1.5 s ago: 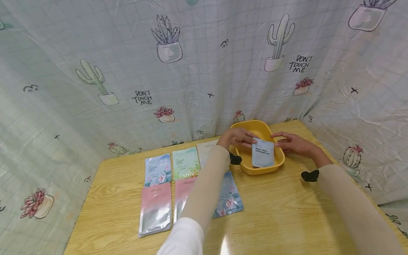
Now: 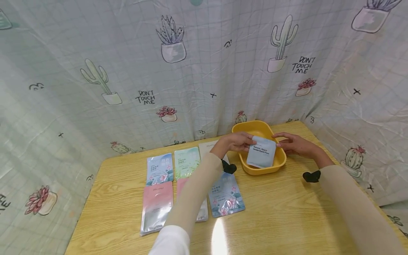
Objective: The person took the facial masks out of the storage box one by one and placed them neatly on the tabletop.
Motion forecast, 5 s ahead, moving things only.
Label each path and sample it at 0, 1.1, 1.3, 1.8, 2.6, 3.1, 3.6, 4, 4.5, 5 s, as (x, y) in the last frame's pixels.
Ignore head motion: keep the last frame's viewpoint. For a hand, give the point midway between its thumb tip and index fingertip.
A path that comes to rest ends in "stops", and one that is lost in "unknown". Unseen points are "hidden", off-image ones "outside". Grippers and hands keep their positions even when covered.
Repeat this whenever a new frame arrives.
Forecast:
light blue and white eyelid paste packet: (261, 152) (223, 154) (217, 155) (213, 157) (200, 165) (183, 172) (159, 190) (149, 206) (143, 235) (147, 254)
left hand: (258, 143) (216, 145) (209, 147) (203, 149) (184, 157) (168, 165) (152, 180) (141, 196) (136, 223) (140, 241)

